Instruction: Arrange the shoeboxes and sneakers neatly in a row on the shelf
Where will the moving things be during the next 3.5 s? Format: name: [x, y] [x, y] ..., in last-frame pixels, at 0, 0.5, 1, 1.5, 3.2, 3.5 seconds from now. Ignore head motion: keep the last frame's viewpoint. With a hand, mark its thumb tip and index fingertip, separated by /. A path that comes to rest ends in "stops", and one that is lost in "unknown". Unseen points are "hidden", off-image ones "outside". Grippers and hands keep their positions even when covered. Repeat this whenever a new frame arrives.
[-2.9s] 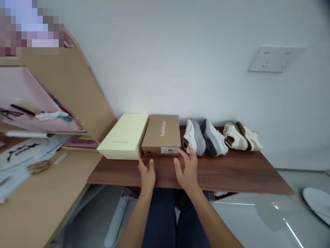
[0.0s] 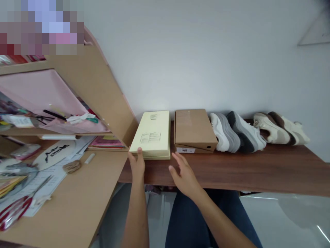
left hand: [137, 150]/[130, 147] [158, 177]/[150, 166] [180, 218]/[183, 220] [138, 163]/[127, 160] unknown
right hand: [173, 169]/[172, 156] [196, 212]/[188, 204] [224, 234]/[218, 222] [193, 192]/[185, 181] [159, 145]/[170, 135] [161, 145]/[170, 136]

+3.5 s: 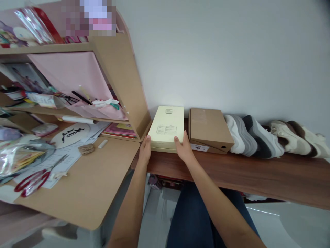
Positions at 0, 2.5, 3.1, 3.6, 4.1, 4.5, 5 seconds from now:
right hand: [176, 138]/[184, 130] [174, 130]/[178, 121] [182, 132]/[179, 123] [185, 132]/[181, 126] [173, 140]/[182, 127] [174, 143]/[181, 129] [175, 148]/[183, 133]

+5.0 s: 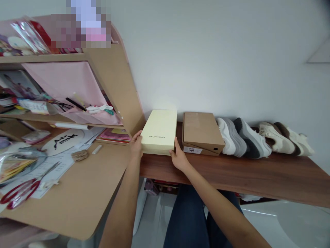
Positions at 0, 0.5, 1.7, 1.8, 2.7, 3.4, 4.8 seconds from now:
brown cardboard shoebox: [202, 132] [202, 132] [201, 130] [201, 130] [198, 125] [200, 126] [208, 129]
left hand: [142, 136]/[141, 132] [142, 133]/[138, 128] [184, 136]/[180, 132] [184, 136]/[183, 134] [197, 126]/[188, 119] [207, 130]/[206, 125] [188, 143]/[190, 141]
right hand: [170, 151]/[177, 137] [175, 149]/[182, 134] [215, 137]/[219, 126] [214, 137]/[217, 128] [213, 138]/[210, 133] [213, 139]/[206, 134] [228, 132]/[225, 121]

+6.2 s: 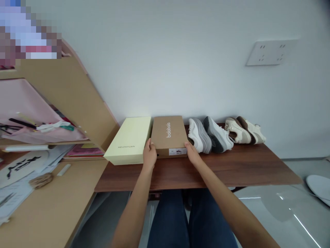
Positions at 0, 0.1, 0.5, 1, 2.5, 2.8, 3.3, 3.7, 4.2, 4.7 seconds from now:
white sneaker with gray sole: [218, 136] [218, 136] [218, 136] [218, 136] [217, 134] [216, 134] [218, 130] [216, 130] [211, 131] [213, 133]
left hand: [151, 143]/[150, 138] [151, 143]/[150, 138] [150, 141]/[149, 137] [150, 140]/[149, 135] [200, 148]/[194, 140] [200, 147]/[197, 144] [202, 141]/[199, 137] [205, 144]/[203, 139] stops

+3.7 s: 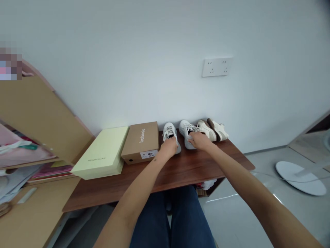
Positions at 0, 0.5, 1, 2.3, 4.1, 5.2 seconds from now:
left hand: [177, 147]/[175, 143] [175, 148]/[174, 144] [176, 149]/[174, 143] [210, 143]/[204, 136] [211, 138]/[211, 131] [183, 186]/[179, 194]
right hand: [189, 141]/[190, 137] [186, 146]/[187, 142] [190, 142]/[189, 137] [225, 140]/[225, 134] [220, 135]/[217, 130] [206, 171]/[213, 176]

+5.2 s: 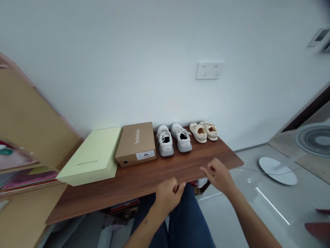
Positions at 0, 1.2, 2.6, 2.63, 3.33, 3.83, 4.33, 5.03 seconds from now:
cream sneaker with brown sole: [198, 132] [198, 132] [205, 128] [206, 127] [204, 133] stops
cream sneaker with brown sole: [210, 130] [210, 130] [218, 124] [218, 124] [214, 128] [209, 131] stops
left hand: [181, 185]/[177, 193] [171, 145]/[164, 141] [205, 129]/[204, 129] [204, 129]/[204, 129] [188, 169]/[178, 157] [128, 161]/[121, 160] [136, 160]/[119, 149] [122, 162]/[118, 159]
right hand: [202, 169]/[208, 173] [184, 143]/[194, 135] [224, 129]/[223, 130] [224, 129]/[222, 130] unknown

